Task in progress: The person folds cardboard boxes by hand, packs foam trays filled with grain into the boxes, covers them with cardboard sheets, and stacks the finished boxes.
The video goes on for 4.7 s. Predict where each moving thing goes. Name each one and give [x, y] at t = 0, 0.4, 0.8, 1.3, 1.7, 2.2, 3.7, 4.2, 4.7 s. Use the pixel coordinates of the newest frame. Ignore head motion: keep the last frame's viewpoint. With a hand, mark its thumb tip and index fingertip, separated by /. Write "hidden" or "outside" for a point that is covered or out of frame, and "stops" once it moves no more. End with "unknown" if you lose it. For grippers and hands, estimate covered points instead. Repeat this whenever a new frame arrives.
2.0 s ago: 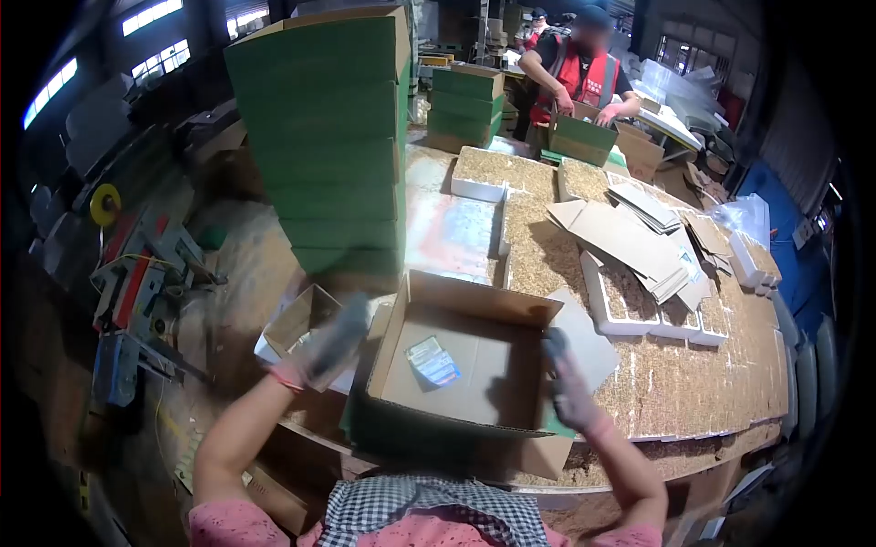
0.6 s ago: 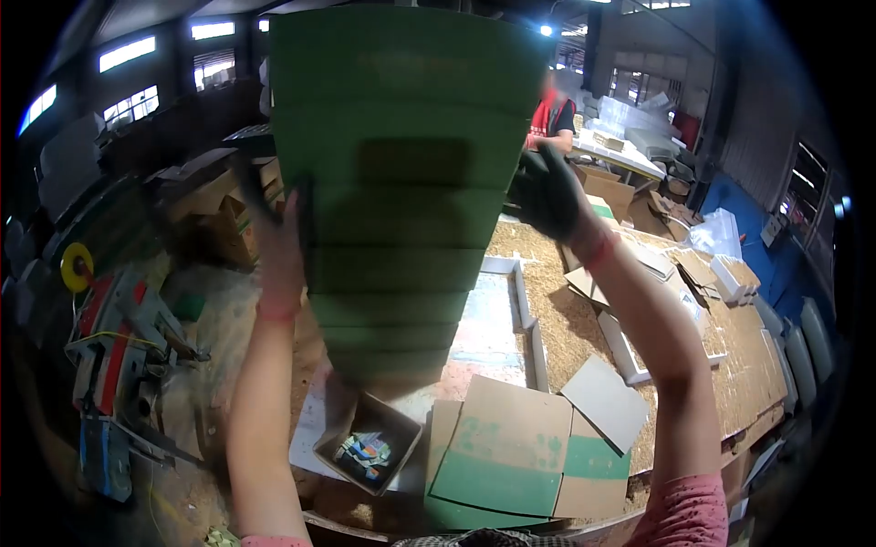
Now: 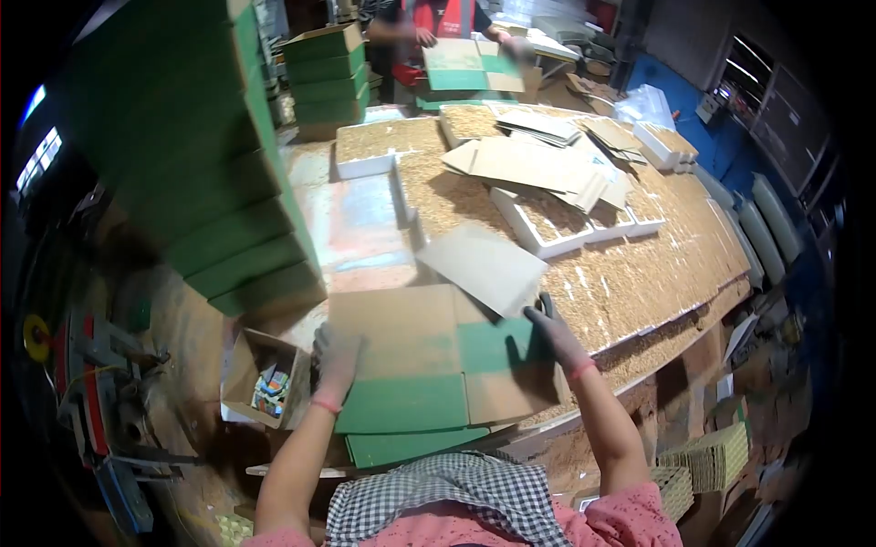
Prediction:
green and brown cardboard box: [438, 358] [430, 275] [423, 317] [456, 340] [444, 360] [448, 347] [435, 397] [405, 362] [398, 360]
white foam tray of grain: [568, 308] [568, 308] [568, 308] [568, 308] [568, 308] [568, 308] [469, 322] [418, 358] [418, 358]
flat cardboard sheet: [482, 268] [482, 268] [482, 268] [482, 268] [482, 268] [482, 268] [482, 268] [447, 221] [442, 210]
left hand: [362, 346]/[330, 325] [342, 308]/[282, 270] [340, 277]/[332, 264] [523, 403]/[545, 369] [494, 367]/[492, 288] [359, 338]/[345, 304] [381, 317]/[391, 262] [335, 326]/[328, 299] [394, 238]/[358, 197]
right hand: [529, 310]/[540, 294] [554, 236]/[550, 215] [558, 355]/[555, 321] [520, 201]/[538, 150] [538, 301]/[537, 270] [409, 429]/[394, 403] [532, 288]/[512, 268] [444, 241]/[444, 232] [477, 183]/[462, 168]

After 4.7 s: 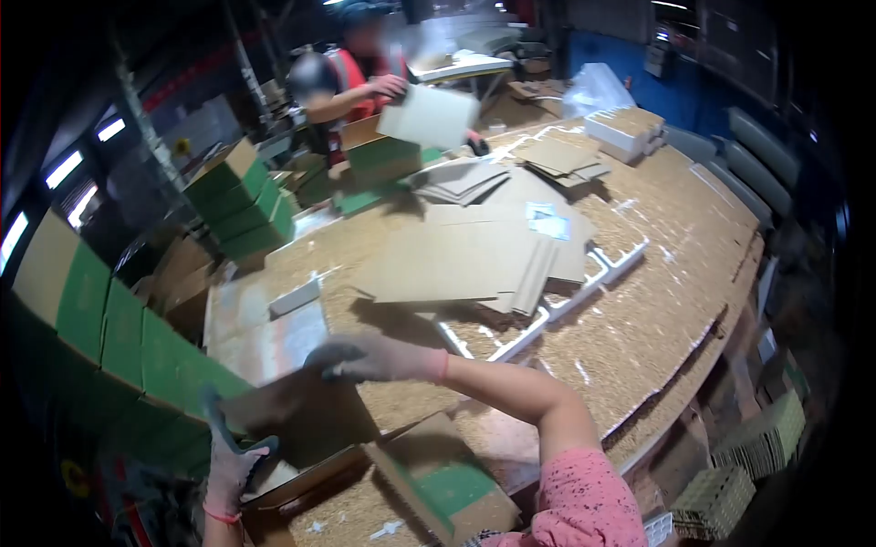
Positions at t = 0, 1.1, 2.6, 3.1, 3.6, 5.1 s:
green and brown cardboard box: [342, 506] [342, 506] [212, 178] [21, 310] hidden hidden
green and brown cardboard box: [445, 485] [445, 485] [445, 485] [445, 485] [425, 482] [381, 490]
flat cardboard sheet: [301, 417] outside hidden hidden hidden hidden
bunch of small printed cards: hidden [456, 272] [405, 373] stops
left hand: [270, 452]/[233, 411] [302, 498]/[297, 459] [66, 452]/[44, 417] unknown
right hand: [333, 372]/[318, 350] [478, 282]/[455, 268] [236, 292]/[252, 249] [30, 228]/[37, 255] [446, 395]/[467, 369] outside

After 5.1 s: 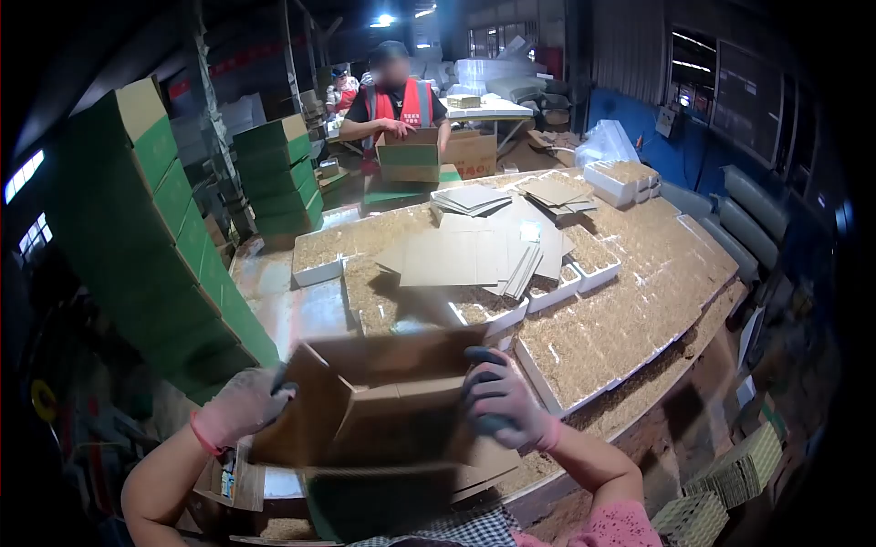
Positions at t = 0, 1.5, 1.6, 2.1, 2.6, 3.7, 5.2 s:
green and brown cardboard box: [376, 417] [365, 440] [364, 435] [376, 428] [387, 491] [363, 402] [342, 448]
white foam tray of grain: [575, 356] [575, 356] [575, 356] [567, 354] [431, 391] [370, 402] hidden
flat cardboard sheet: [449, 257] [449, 257] [449, 257] [449, 257] [449, 257] [320, 301] [384, 445]
left hand: [294, 394]/[287, 369] [288, 427]/[289, 427] [284, 426]/[281, 421] [310, 415]/[309, 384] [334, 396]/[341, 354] [306, 317]/[316, 286] [325, 476]/[286, 437]
right hand: [476, 431]/[473, 418] [470, 432]/[478, 405] [580, 381]/[600, 375] [594, 377]/[588, 376] [513, 367]/[493, 355] [377, 289]/[371, 264] [396, 433]/[402, 398]

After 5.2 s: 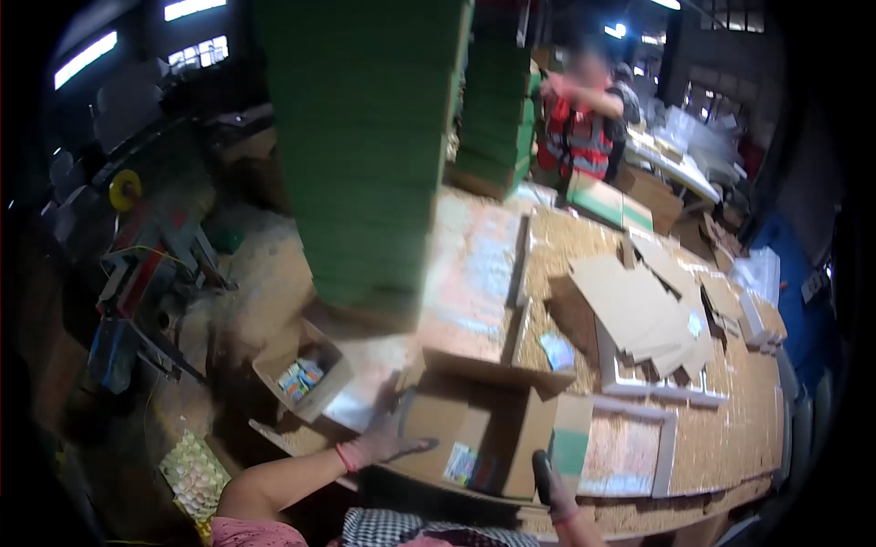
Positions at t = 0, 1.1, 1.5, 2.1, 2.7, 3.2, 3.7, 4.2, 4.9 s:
green and brown cardboard box: [472, 431] outside hidden hidden hidden hidden hidden hidden hidden
green and brown cardboard box: [568, 444] [568, 444] [568, 444] [568, 444] [568, 444] [568, 444] [549, 453] [655, 464] [605, 463]
tall stack of green boxes: [367, 157] [367, 157] [379, 145] [403, 148] [410, 127] [419, 107] stops
left hand: [431, 446]/[413, 386] [271, 23]/[230, 12] [362, 304]/[380, 305] [400, 255]/[402, 248] [418, 220]/[412, 208] [407, 303]/[421, 309] [473, 411]/[449, 382] [587, 459]/[587, 415] [612, 508]/[633, 485]
right hand: [535, 446]/[554, 415] outside [566, 17]/outside [534, 112]/[543, 87] [480, 128]/[494, 103] [589, 335]/[612, 324] [628, 440]/[630, 425] [669, 432]/[688, 404] [675, 364]/[701, 330]

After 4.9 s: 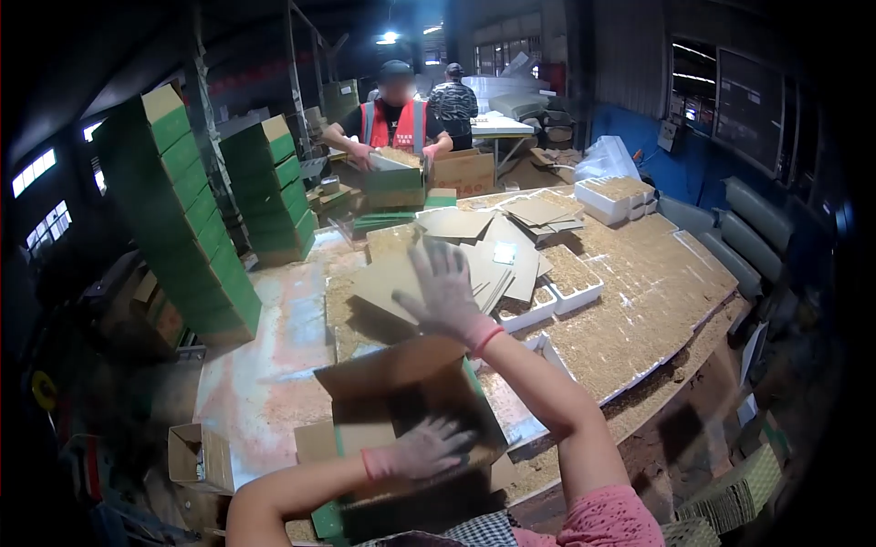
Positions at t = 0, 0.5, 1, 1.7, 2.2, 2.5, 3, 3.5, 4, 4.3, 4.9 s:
green and brown cardboard box: [411, 431] [371, 433] [382, 455] [394, 453] [409, 503] [387, 447] [386, 446] [386, 446] [386, 446] [379, 446] [368, 450]
white foam tray of grain: [602, 358] [602, 358] [602, 358] [576, 366] [442, 409] [383, 448] [386, 452] [386, 452] hidden hidden hidden
flat cardboard sheet: hidden hidden hidden hidden [401, 291] [401, 291] [404, 277] [449, 269] [360, 434] [384, 444] [344, 445]
small printed card: hidden hidden hidden hidden hidden hidden hidden [358, 350] [321, 332] [371, 447] [366, 461]
left hand: [455, 468]/[473, 436] [357, 429]/[334, 366] [321, 433]/[313, 409] [325, 428]/[325, 411] [347, 402]/[355, 365] [305, 424]/[313, 389] [296, 359]/[288, 343] [358, 346]/[360, 338] [316, 336]/[320, 334] [357, 451]/[358, 433] [341, 463]/[302, 432]
right hand: [398, 315]/[403, 271] [454, 440]/[460, 408] [451, 447]/[454, 427] [606, 382]/[603, 379] [502, 390]/[505, 354] [440, 437]/[447, 431] [407, 306]/[402, 287] [495, 308]/[480, 289] [403, 469]/[386, 472] [408, 423]/[391, 404] [420, 411]/[410, 407]

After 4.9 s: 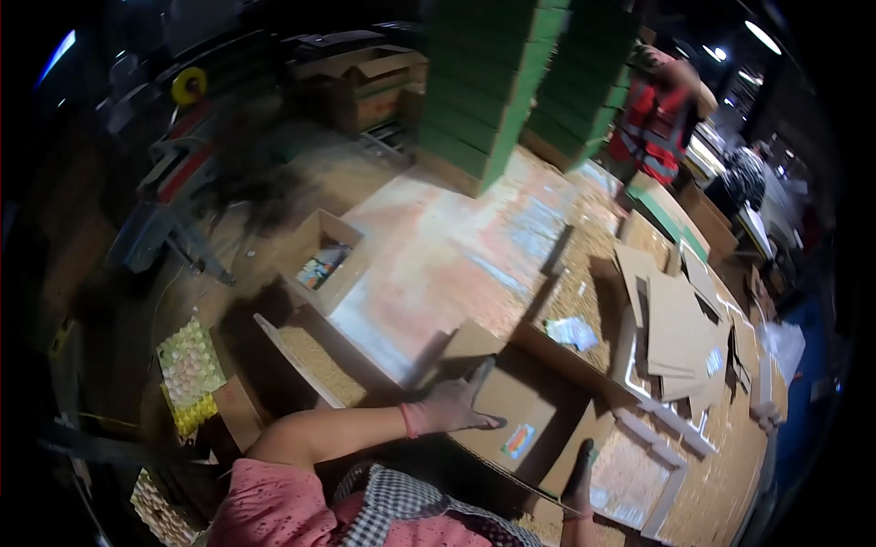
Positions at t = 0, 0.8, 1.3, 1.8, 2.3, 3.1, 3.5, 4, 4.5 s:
green and brown cardboard box: [513, 417] [434, 200] [446, 234] [471, 256] stops
green and brown cardboard box: [465, 349] [465, 349] [465, 349] [524, 417] [691, 490] [598, 476] [593, 468] [590, 469] [565, 408]
flat cardboard sheet: [517, 410] [427, 186] [448, 223] [457, 250] stops
small printed card: [519, 439] [419, 202] [441, 249] [457, 270] stops
left hand: [500, 424]/[484, 355] [397, 185]/[399, 188] [407, 248]/[405, 243] [470, 338]/[464, 324] [559, 419]/[571, 365] [560, 517]/[591, 500] [566, 436]/[606, 374] [499, 387]/[528, 352] [470, 365]/[503, 341]
right hand: [600, 443]/[587, 423] [477, 191]/[474, 191] [484, 253]/[481, 249] [607, 432]/[620, 421] [671, 432]/[710, 408] [670, 379]/[703, 352] [599, 477]/[606, 457] [493, 473]/[500, 442] [619, 400]/[631, 396]

